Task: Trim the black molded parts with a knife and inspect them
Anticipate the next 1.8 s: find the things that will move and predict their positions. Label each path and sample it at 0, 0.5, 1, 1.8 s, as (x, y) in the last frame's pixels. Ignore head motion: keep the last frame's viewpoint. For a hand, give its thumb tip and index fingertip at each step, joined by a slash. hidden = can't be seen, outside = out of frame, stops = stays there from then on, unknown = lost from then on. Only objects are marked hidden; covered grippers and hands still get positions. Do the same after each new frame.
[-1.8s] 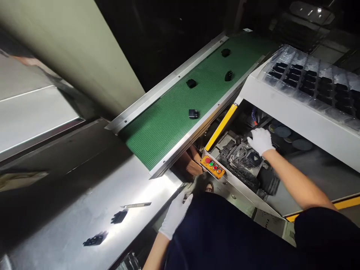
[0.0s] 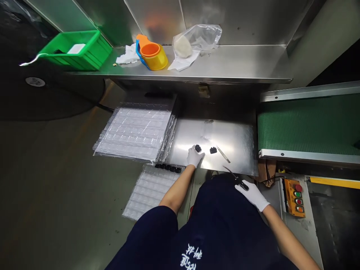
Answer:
black molded plastic part: (198, 149) (206, 157) (211, 160) (221, 167)
black air blow gun with thin nozzle: (240, 182) (232, 179) (237, 179) (245, 180)
left hand: (204, 153)/(197, 146) (208, 159)/(205, 157) unknown
right hand: (236, 186)/(240, 190) (229, 182)/(236, 189) (235, 183)/(242, 188) (245, 185)/(250, 189)

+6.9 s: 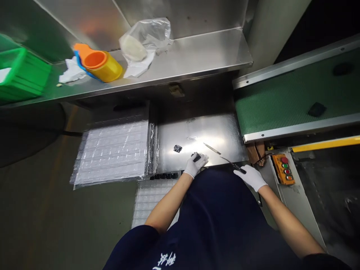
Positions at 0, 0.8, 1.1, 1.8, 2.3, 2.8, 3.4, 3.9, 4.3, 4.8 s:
black molded plastic part: (196, 157) (185, 167) (195, 168) (200, 178) (198, 178) (197, 174) (205, 170) (210, 181) (204, 179) (198, 178)
left hand: (197, 152)/(201, 155) (182, 159)/(191, 169) (192, 164)/(198, 174) (197, 185)/(194, 191) (204, 183)/(198, 192) (206, 179)/(203, 189) (211, 174)/(207, 188) (199, 171)/(204, 176) (201, 168)/(195, 184) (189, 168)/(195, 181)
right hand: (235, 171)/(239, 175) (234, 161)/(233, 162) (209, 164)/(208, 166) (204, 173)/(199, 185) (202, 171)/(207, 187) (189, 192)/(206, 186) (204, 179)/(205, 177) (209, 182)/(203, 177) (210, 174)/(199, 165) (203, 172)/(191, 173)

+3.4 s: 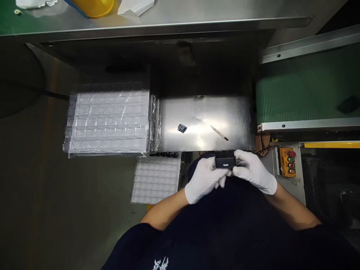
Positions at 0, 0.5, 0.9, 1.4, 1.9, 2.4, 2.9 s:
black molded plastic part: (225, 160) (234, 174) (226, 170) (220, 169) (230, 165) (244, 172) (255, 170)
left hand: (233, 165)/(225, 178) (221, 160)/(225, 166) (225, 158)/(214, 174) (211, 156)/(212, 170) (218, 150)/(216, 171) (248, 186)/(243, 156) (269, 187)/(265, 159)
right hand: (228, 172)/(224, 167) (230, 174)/(229, 169) (229, 164)/(221, 154) (225, 162)/(214, 162) (226, 165)/(224, 157) (248, 181)/(238, 166) (259, 169)/(243, 169)

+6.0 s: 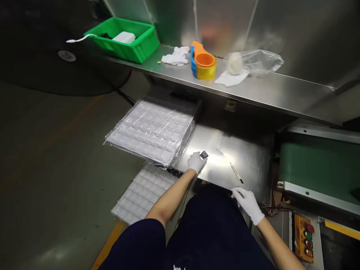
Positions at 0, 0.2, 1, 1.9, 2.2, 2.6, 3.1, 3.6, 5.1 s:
black molded plastic part: (204, 155) (208, 156) (278, 203) (271, 216) (262, 215) (241, 201) (246, 207) (284, 241) (269, 229)
left hand: (207, 159)/(202, 157) (214, 157)/(209, 156) (272, 205)/(278, 194) (267, 223)/(261, 225) (270, 224)/(259, 227) (244, 208)/(232, 218) (244, 214)/(234, 215) (266, 229)/(266, 229) (267, 211)/(253, 219)
right hand: (233, 191)/(230, 194) (252, 209)/(247, 208) (278, 204)/(270, 204) (279, 221)/(263, 218) (273, 219)/(259, 227) (247, 224)/(254, 225) (258, 214)/(257, 220) (272, 250)/(278, 232) (275, 226)/(267, 219)

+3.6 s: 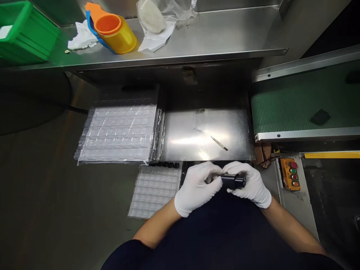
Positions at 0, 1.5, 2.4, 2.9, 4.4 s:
black molded plastic part: (233, 181) (220, 176) (219, 173) (224, 171) (240, 175)
left hand: (222, 177)/(223, 177) (214, 162)/(212, 174) (220, 162)/(210, 172) (223, 159)/(214, 173) (229, 160)/(226, 176)
right hand: (226, 192)/(229, 176) (225, 171)/(214, 169) (219, 165)/(221, 171) (233, 162)/(226, 161) (232, 178)/(232, 169)

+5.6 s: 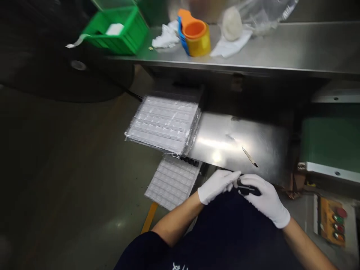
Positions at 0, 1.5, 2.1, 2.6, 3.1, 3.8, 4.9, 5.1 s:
black molded plastic part: outside outside outside outside (329, 211) (228, 188) (242, 221) (244, 228)
slim trimming knife: (250, 157) (250, 157) (250, 157) (250, 157) (249, 156) (247, 155) (252, 192) (254, 207)

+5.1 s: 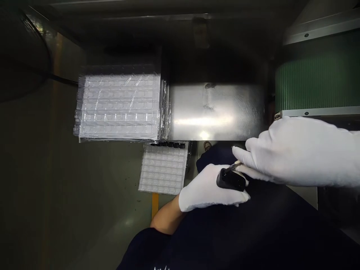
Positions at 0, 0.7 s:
right hand: (252, 159)/(260, 158) (253, 159)/(266, 165)

